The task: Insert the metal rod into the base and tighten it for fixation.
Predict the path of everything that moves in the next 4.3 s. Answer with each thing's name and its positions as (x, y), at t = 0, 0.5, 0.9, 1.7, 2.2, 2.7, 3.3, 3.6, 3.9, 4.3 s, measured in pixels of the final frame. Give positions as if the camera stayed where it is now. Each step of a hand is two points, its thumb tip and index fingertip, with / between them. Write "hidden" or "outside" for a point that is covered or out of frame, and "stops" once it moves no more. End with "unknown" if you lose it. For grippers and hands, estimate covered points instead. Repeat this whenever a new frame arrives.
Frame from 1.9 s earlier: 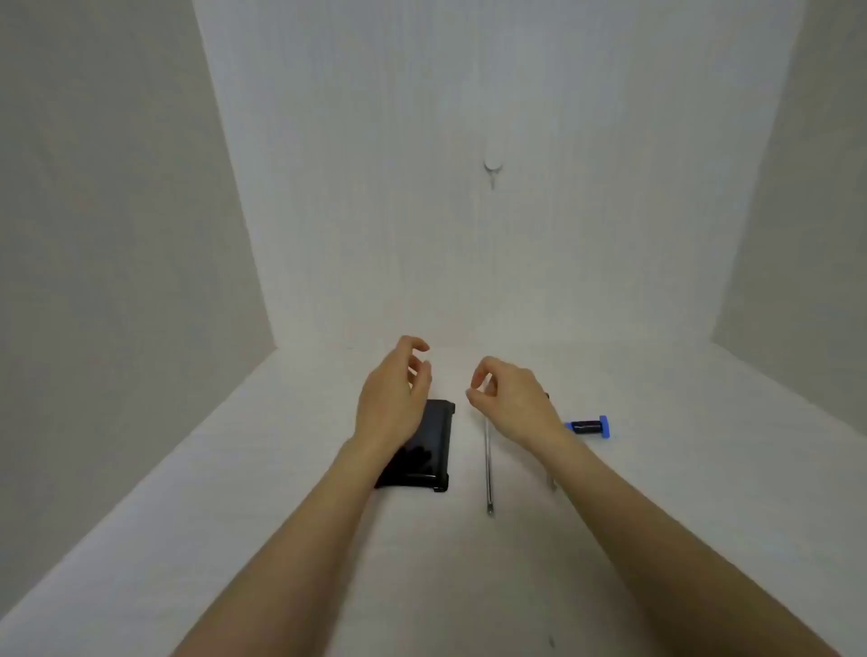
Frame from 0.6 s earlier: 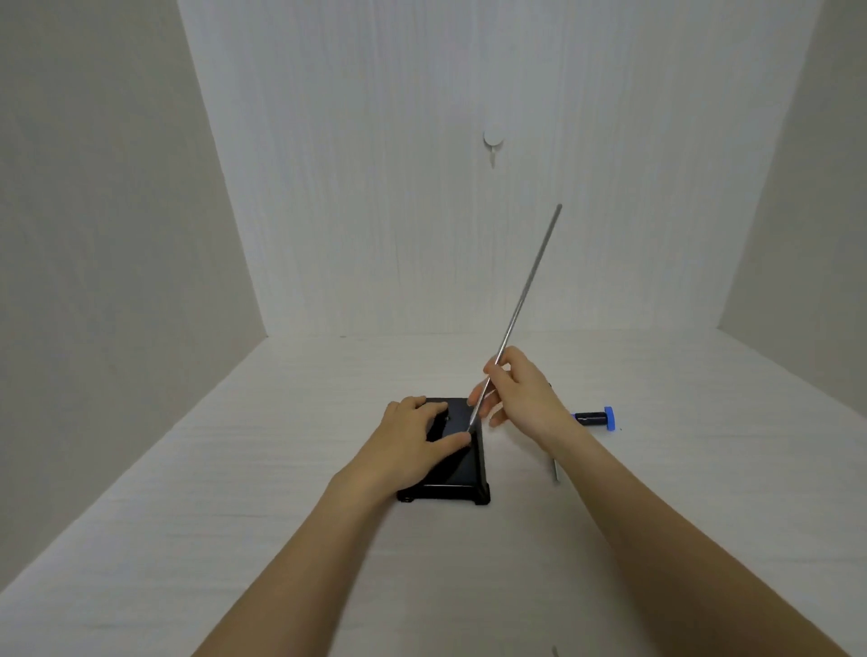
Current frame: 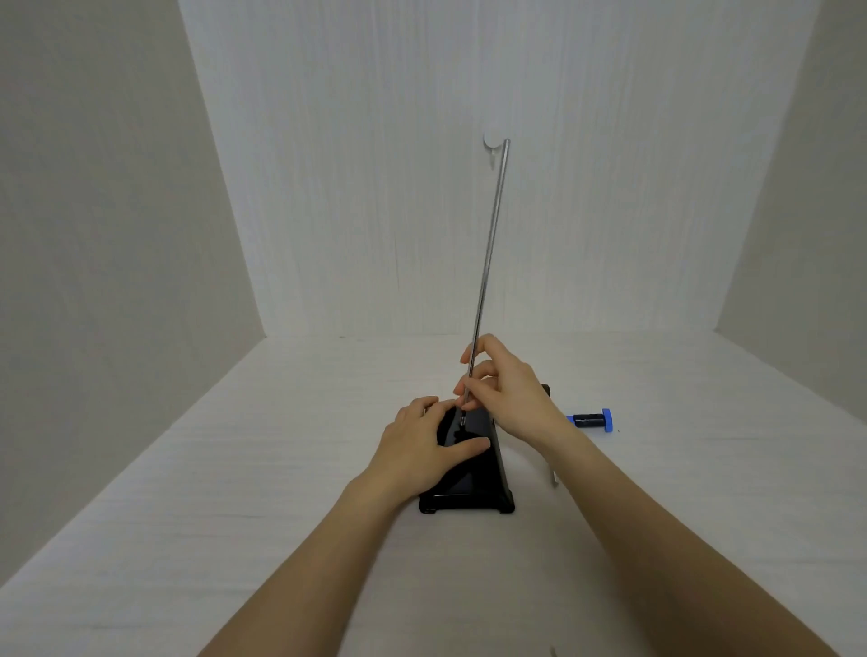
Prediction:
long metal rod: (485, 280) (467, 278) (453, 279) (457, 279) stops
right hand: (472, 378)/(462, 364) (454, 386)/(469, 380) (463, 397)/(448, 390) (451, 389)/(457, 386) (452, 385)/(449, 377) (458, 386)/(446, 371) (454, 383)/(445, 374) (451, 384)/(455, 379) (450, 385)/(452, 380) (451, 385)/(463, 383)

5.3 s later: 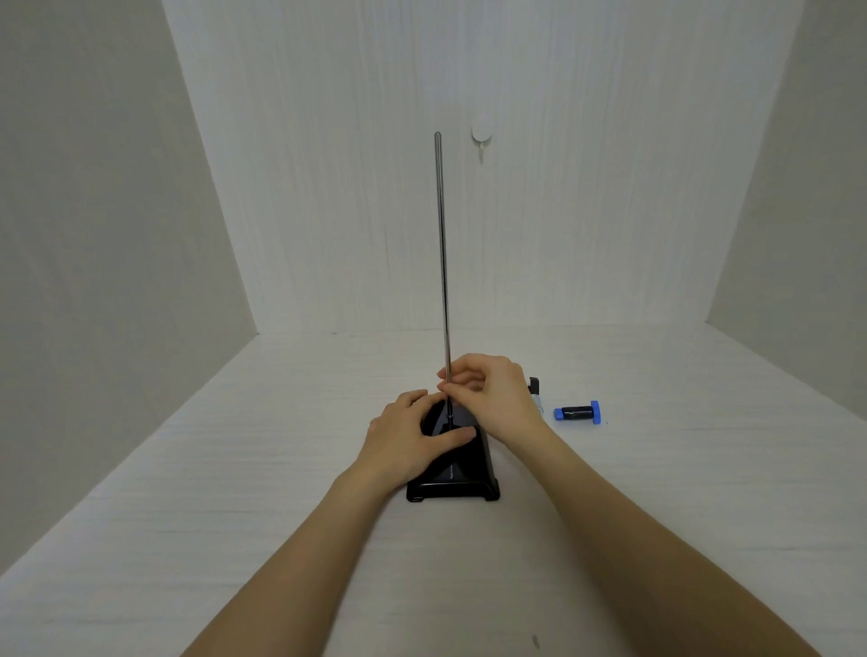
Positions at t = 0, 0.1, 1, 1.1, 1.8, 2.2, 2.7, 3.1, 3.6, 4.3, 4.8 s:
left hand: (473, 426)/(447, 388) (473, 425)/(447, 388) (472, 426)/(448, 388) (472, 426)/(446, 386) (472, 425)/(447, 387) (472, 425)/(449, 388) (471, 425)/(449, 389) (472, 426)/(447, 388) (472, 425)/(448, 388) (471, 425)/(447, 392) (454, 397)/(451, 379)
right hand: (441, 383)/(438, 375) (441, 383)/(445, 379) (444, 382)/(433, 369) (444, 380)/(435, 371) (442, 383)/(441, 377) (447, 384)/(434, 375) (441, 386)/(436, 379) (441, 384)/(444, 382) (447, 383)/(441, 376) (445, 392)/(442, 382) (486, 374)/(475, 378)

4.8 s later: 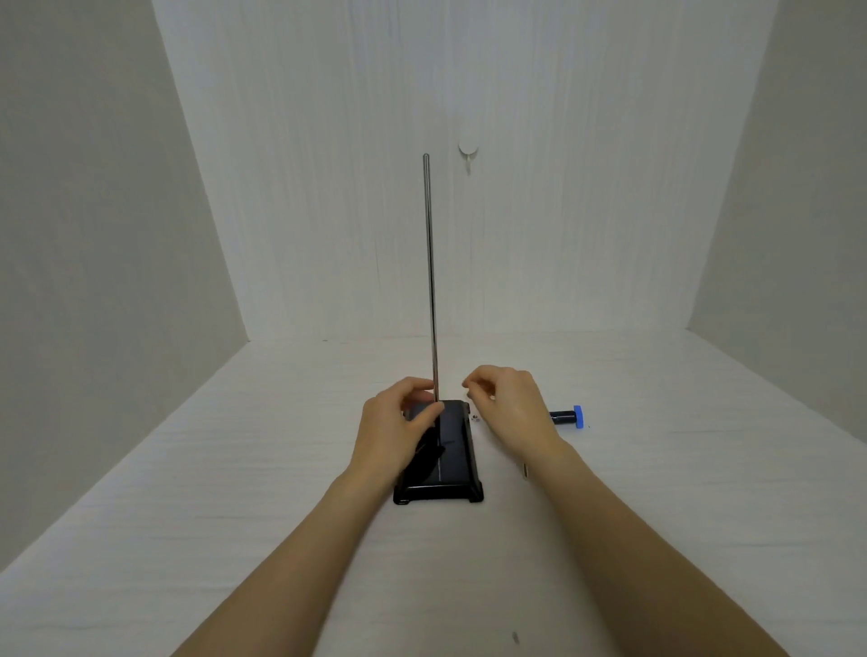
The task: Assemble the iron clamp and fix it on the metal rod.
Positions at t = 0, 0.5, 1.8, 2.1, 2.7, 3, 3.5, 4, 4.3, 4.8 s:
black rectangular stand base: (439, 450) (441, 445) (430, 418) (433, 422) (440, 423) (441, 423) (451, 426) stops
long metal rod: (432, 293) (431, 294) (321, 403) (322, 408) (336, 402) (336, 402) (331, 416) stops
small metal nut: (475, 417) (473, 415) (447, 397) (449, 399) (452, 399) (453, 399) (456, 399) hidden hidden hidden
left hand: (441, 403)/(438, 385) (437, 396)/(439, 400) (422, 398)/(426, 398) (429, 401)/(428, 399) (421, 394)/(424, 422) (432, 398)/(441, 402) (440, 402)/(442, 404) stops
right hand: (472, 380)/(462, 384) (475, 403)/(470, 405) (452, 395)/(447, 396) (453, 393)/(446, 395) (461, 405)/(451, 395) (461, 405)/(452, 393) (458, 407)/(453, 399) (456, 381)/(458, 414) (454, 388)/(460, 421) (456, 389)/(455, 401)

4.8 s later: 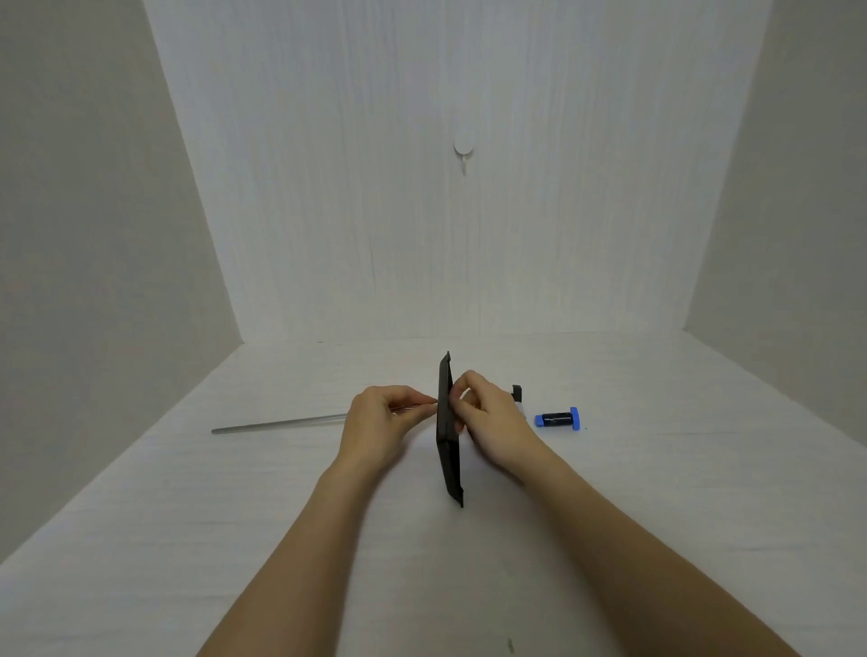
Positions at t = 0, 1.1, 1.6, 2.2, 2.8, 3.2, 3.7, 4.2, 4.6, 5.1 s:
black rectangular stand base: (447, 429) (444, 428) (444, 427) (445, 428) (445, 427) (445, 428) (445, 428) (449, 430) (449, 429) (437, 414)
long metal rod: (325, 419) (322, 419) (322, 418) (323, 418) (323, 418) (322, 418) (323, 418) (327, 418) (329, 418) (328, 400)
left hand: (436, 406)/(438, 409) (430, 404)/(434, 407) (432, 404)/(435, 408) (432, 404)/(435, 408) (432, 403)/(436, 408) (432, 404)/(436, 407) (433, 405)/(439, 407) (439, 408)/(442, 408) (417, 394)/(422, 443) (424, 388)/(437, 402)
right hand: (451, 391)/(450, 403) (449, 395)/(447, 410) (447, 396)/(445, 406) (449, 394)/(448, 413) (452, 390)/(452, 422) (448, 396)/(448, 408) (447, 396)/(449, 405) (454, 399)/(450, 410) (457, 389)/(456, 395) (437, 396)/(432, 368)

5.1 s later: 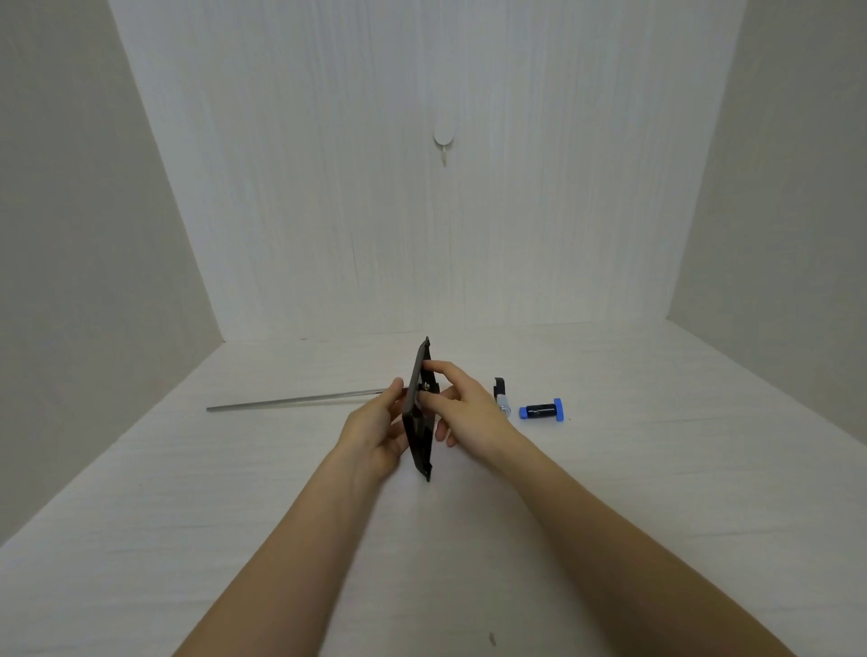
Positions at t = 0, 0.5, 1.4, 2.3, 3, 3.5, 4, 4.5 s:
black rectangular stand base: (419, 409) (418, 397) (433, 398) (426, 416) (417, 414) stops
long metal rod: (309, 398) (312, 379) (385, 245) (405, 277) stops
black clamp holder with blue knobs: (540, 410) (540, 410) (540, 410) (540, 410) hidden hidden (535, 403) (500, 387)
metal clamp with black jaws: (504, 406) (504, 406) (504, 406) (504, 406) (504, 406) (504, 406) (503, 417) (480, 419)
left hand: (406, 383)/(420, 397) (404, 367)/(422, 380) (423, 362)/(435, 357) (411, 395)/(430, 391) (458, 392)/(469, 392) (489, 410)/(493, 383) (489, 397)/(497, 381) (489, 387)/(497, 387)
right hand: (419, 391)/(414, 363) (424, 383)/(438, 372) (444, 366)/(433, 367) (435, 409)/(444, 406) (503, 397)/(504, 386) (524, 398)/(523, 400) (545, 410)/(519, 400) (504, 373)/(492, 389)

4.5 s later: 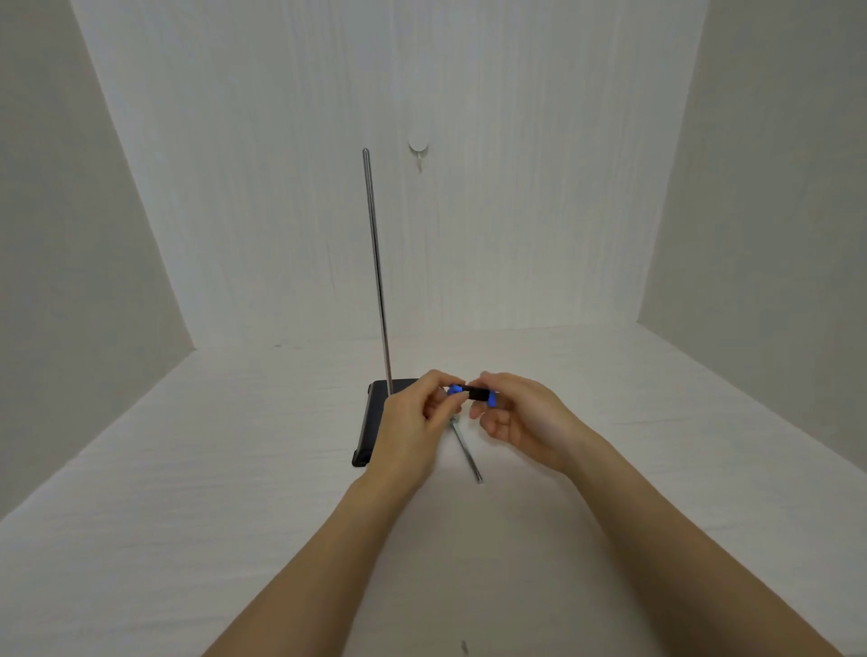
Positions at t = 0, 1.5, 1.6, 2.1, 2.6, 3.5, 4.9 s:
black clamp holder with blue knobs: (473, 393) (449, 393) (451, 396) (449, 394) stops
left hand: (463, 392)/(471, 392) (425, 375)/(438, 418) (427, 377)/(441, 416) (426, 376)/(440, 417) stops
right hand: (478, 378)/(467, 394) (474, 386)/(465, 376) (474, 377)/(461, 383) (469, 388)/(463, 378) (469, 383)/(466, 385) (474, 391)/(472, 388) (472, 405)/(466, 396)

